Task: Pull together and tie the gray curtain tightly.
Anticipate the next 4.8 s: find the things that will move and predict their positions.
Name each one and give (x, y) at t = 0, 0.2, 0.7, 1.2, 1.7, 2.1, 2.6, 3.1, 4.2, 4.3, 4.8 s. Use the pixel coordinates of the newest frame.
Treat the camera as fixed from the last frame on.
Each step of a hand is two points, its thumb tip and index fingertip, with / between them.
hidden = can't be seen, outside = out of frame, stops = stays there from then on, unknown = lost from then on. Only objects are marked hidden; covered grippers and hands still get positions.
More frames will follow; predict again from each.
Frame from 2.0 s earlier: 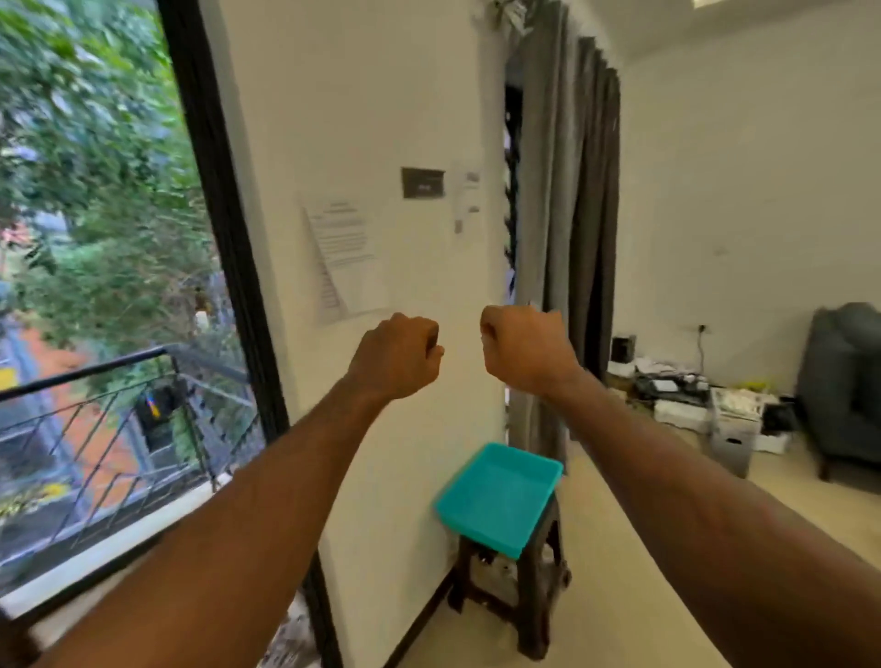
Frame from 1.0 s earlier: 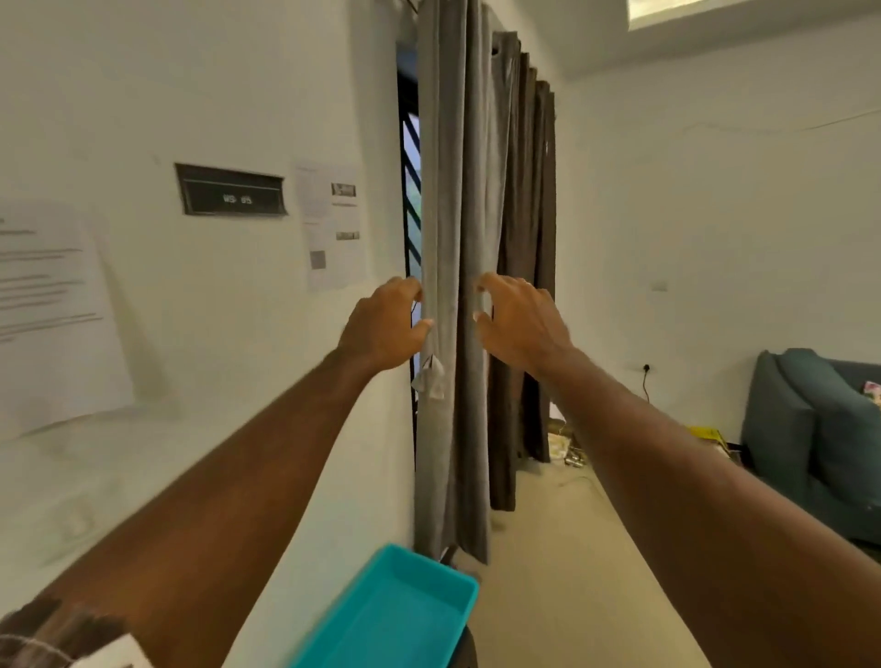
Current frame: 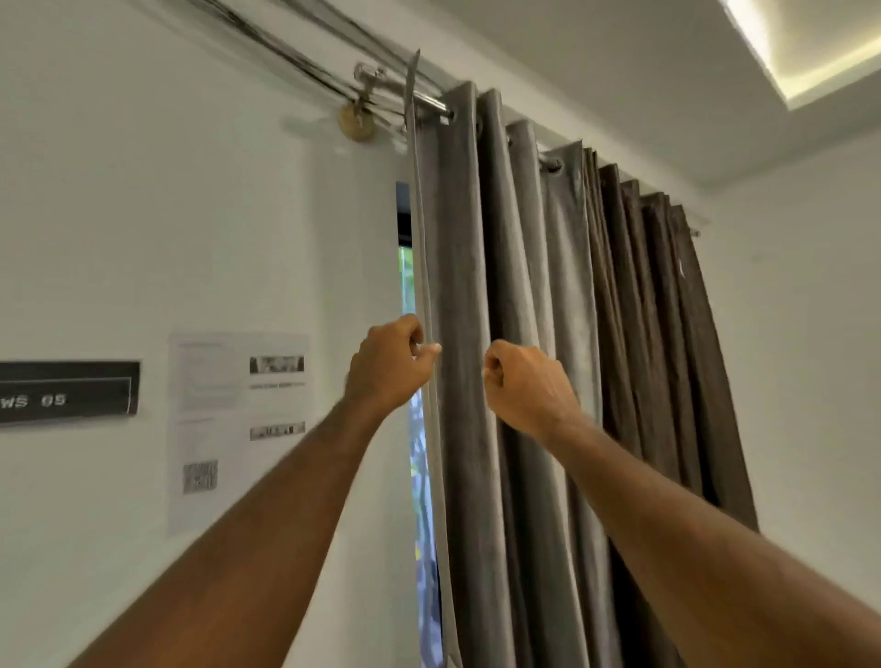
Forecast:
light gray curtain: (502, 441) (502, 441) (524, 306) (570, 296) (531, 287) (542, 283) (556, 298) (533, 303) (548, 298) (542, 298) (501, 294)
left hand: (439, 345)/(420, 349) (459, 297)/(430, 294) (426, 244)/(413, 248) (477, 238)/(481, 254) (402, 235)/(402, 253) (432, 252)/(437, 268) (498, 254)/(498, 263) (461, 258)/(455, 263) (478, 263)/(471, 270) (471, 263)/(469, 273) (440, 256)/(444, 272)
right hand: (492, 370)/(489, 376) (487, 328)/(487, 339) (476, 268)/(484, 261) (497, 253)/(502, 250) (459, 239)/(456, 233) (454, 231)/(446, 230) (517, 243)/(511, 237) (505, 235)/(527, 221) (519, 244)/(537, 240) (512, 254)/(534, 248) (452, 234)/(461, 240)

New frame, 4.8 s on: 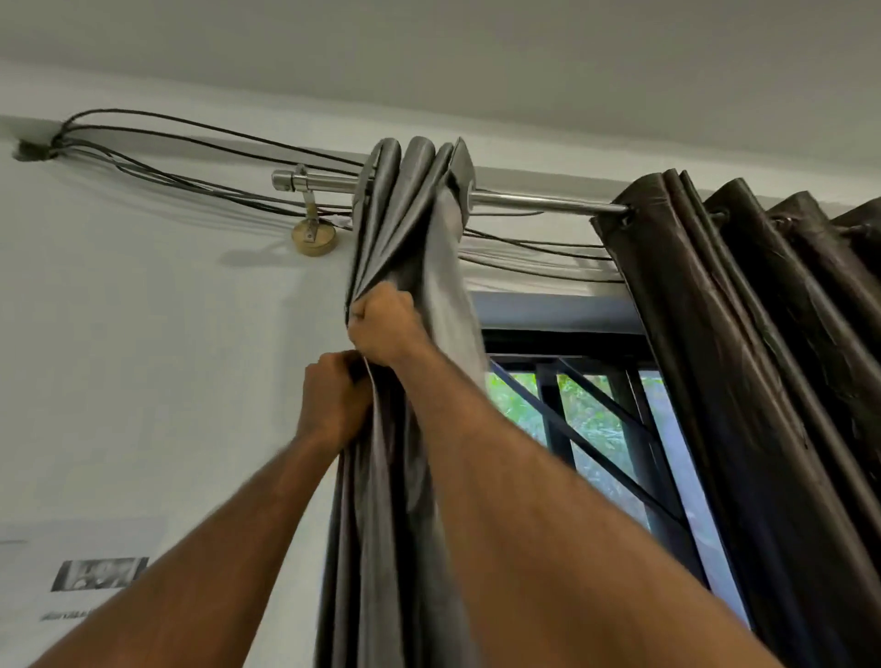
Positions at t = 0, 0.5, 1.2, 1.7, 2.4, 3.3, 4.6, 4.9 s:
light gray curtain: (399, 427) (441, 431) (409, 465) outside outside outside outside outside
left hand: (360, 369)/(363, 394) (393, 376)/(381, 399) (405, 400)/(383, 432) outside outside outside unknown
right hand: (369, 330)/(368, 336) (486, 310)/(523, 281) (446, 391)/(447, 408) outside outside unknown

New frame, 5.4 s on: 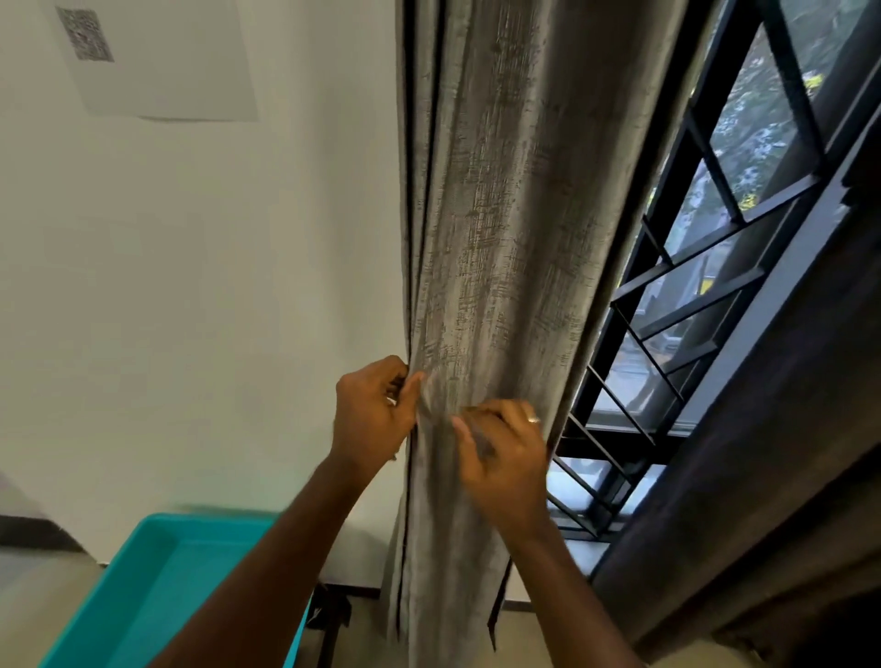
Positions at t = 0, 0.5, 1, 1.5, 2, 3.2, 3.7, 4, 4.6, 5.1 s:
light gray curtain: (496, 289) (515, 278) (528, 282) (524, 287) (504, 297) (475, 273) (466, 266) (465, 264) (472, 265) (445, 275)
gray fabric tieback strap: (441, 370) (441, 370) (441, 370) (441, 370) (441, 370) (441, 370) (403, 426) (401, 423) (398, 418) (378, 460)
left hand: (420, 367)/(405, 391) (436, 364)/(423, 388) (434, 370)/(434, 394) (438, 369)/(426, 393) (437, 361)/(426, 381) (406, 387)/(424, 378) (437, 421)/(424, 398) (416, 401)/(424, 408) (422, 411)/(409, 424) (404, 419)/(402, 424)
right hand: (466, 415)/(469, 413) (494, 410)/(490, 407) (439, 402)/(434, 399) (426, 417)/(421, 406) (539, 393)/(539, 422) (438, 387)/(439, 407) (433, 389)/(439, 409) (416, 394)/(425, 419) (426, 390)/(431, 409) (494, 383)/(481, 374)

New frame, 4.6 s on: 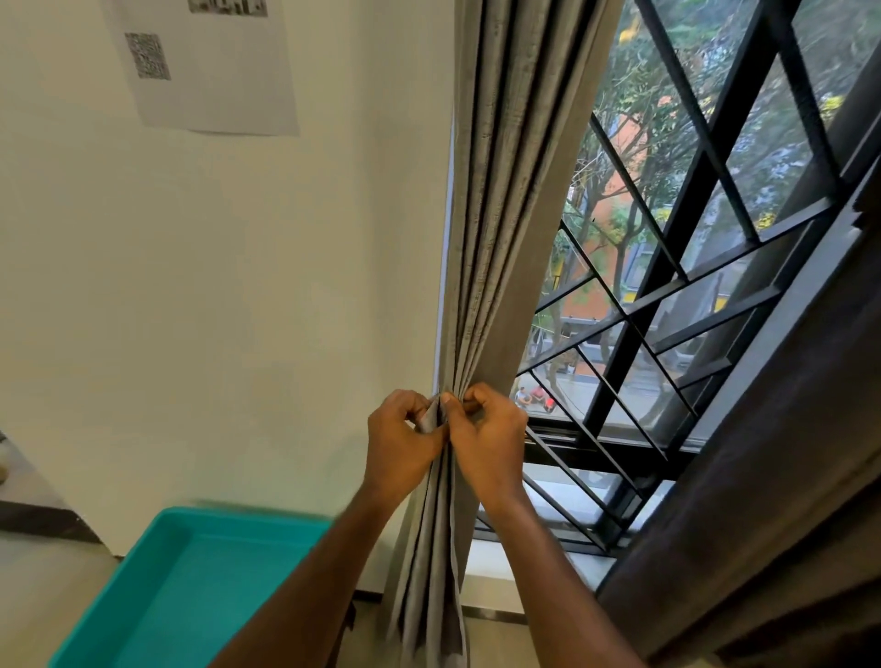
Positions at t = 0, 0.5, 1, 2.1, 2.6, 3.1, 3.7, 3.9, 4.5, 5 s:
light gray curtain: (496, 275) (469, 285) (456, 284) (468, 267) (468, 274) (462, 276) (478, 287) (468, 285) stops
gray fabric tieback strap: (428, 416) (405, 456) (374, 448) (441, 419) (453, 414) (456, 428) (466, 420) (452, 412) (438, 394) (449, 420)
left hand: (443, 414)/(431, 426) (425, 421)/(423, 426) (406, 410)/(416, 399) (431, 397)/(417, 404) (451, 415)/(442, 409) (438, 416)/(428, 424) (469, 428)/(462, 435) (455, 418)/(453, 429) (446, 406)/(446, 419) (460, 424)/(456, 404)
right hand: (448, 393)/(453, 412) (513, 389)/(501, 380) (472, 445)/(459, 457) (432, 420)/(422, 423) (426, 449)/(424, 452) (467, 441)/(471, 431) (475, 409)/(484, 413) (463, 414)/(460, 412) (453, 418)/(449, 390) (457, 421)/(453, 428)

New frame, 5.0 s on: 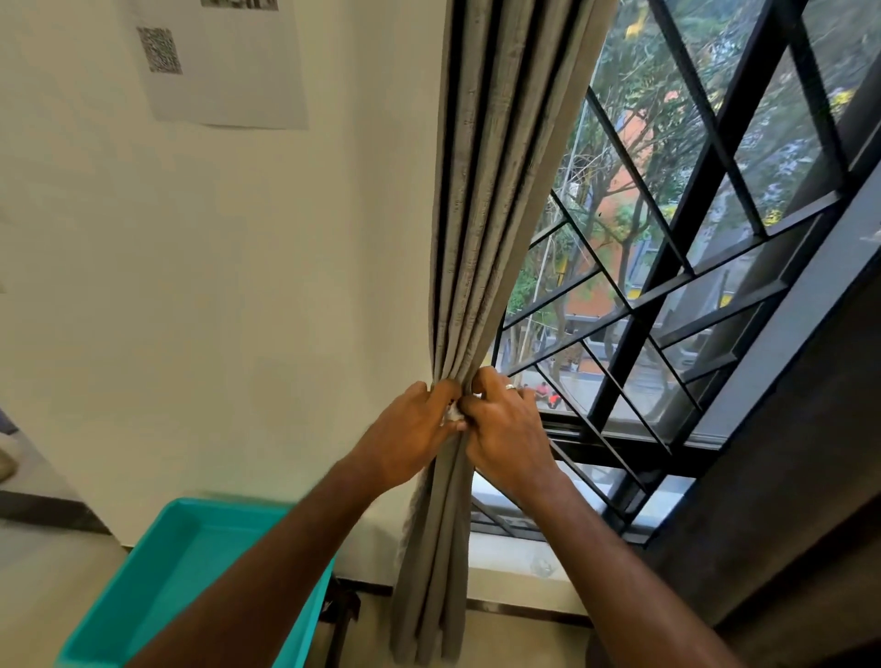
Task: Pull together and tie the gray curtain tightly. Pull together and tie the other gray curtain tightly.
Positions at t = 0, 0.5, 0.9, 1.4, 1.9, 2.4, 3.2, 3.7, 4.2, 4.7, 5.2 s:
gray fabric tieback strap: (456, 410) (458, 413) (464, 405) (455, 397) (455, 380) (468, 383) (590, 367) hidden hidden hidden hidden
dark brown curtain: (791, 496) (791, 496) (791, 496) (791, 496) (791, 496) (791, 496) (791, 496) (791, 496) (791, 496) outside outside
left hand: (467, 414)/(463, 396) (464, 396)/(457, 415) (462, 400)/(467, 415) (446, 384)/(457, 405) (424, 324)/(430, 343) (434, 333)/(439, 350) (817, 130)/(782, 146) outside unknown
right hand: (463, 412)/(459, 419) (471, 401)/(480, 408) (467, 410)/(461, 424) (455, 402)/(443, 407) (476, 409)/(471, 435) (487, 413)/(489, 432) (819, 188)/(822, 163) outside unknown

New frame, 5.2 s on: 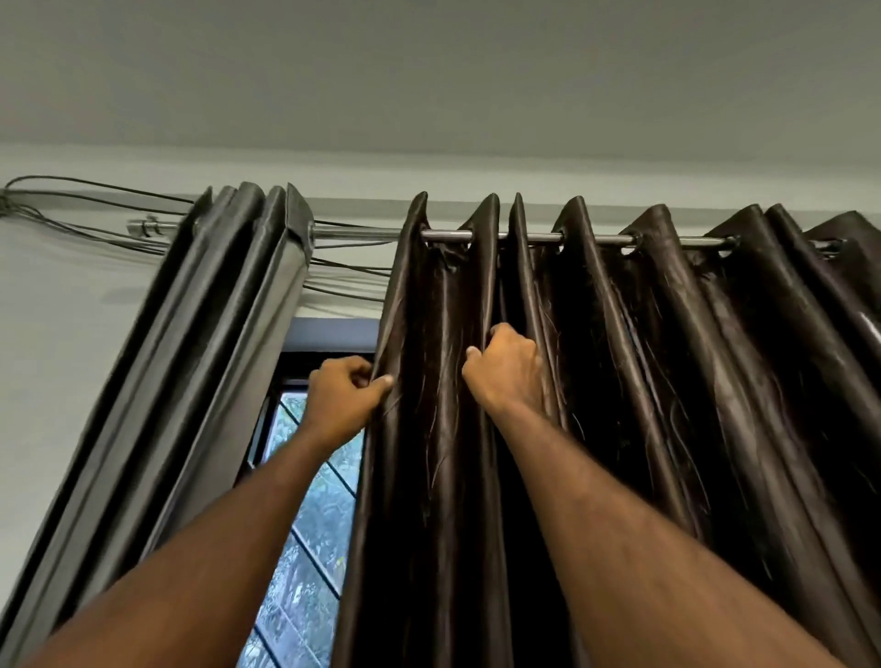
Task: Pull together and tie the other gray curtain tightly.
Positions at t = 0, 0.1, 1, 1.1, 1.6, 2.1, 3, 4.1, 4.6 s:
dark brown curtain: (475, 441) (471, 440) (505, 436) (505, 438) (495, 442) (505, 448) (444, 451) outside (452, 653)
left hand: (389, 382)/(376, 394) (395, 367)/(387, 379) (423, 386)/(418, 398) (424, 389)/(420, 400) (427, 387)/(426, 372) (444, 389)/(433, 379) (431, 443)/(429, 430) outside outside
right hand: (473, 345)/(491, 341) (484, 355)/(487, 351) (535, 337)/(562, 313) (550, 350)/(568, 335) (442, 370)/(427, 380) (528, 337)/(543, 327) (454, 446)/(452, 427) outside outside

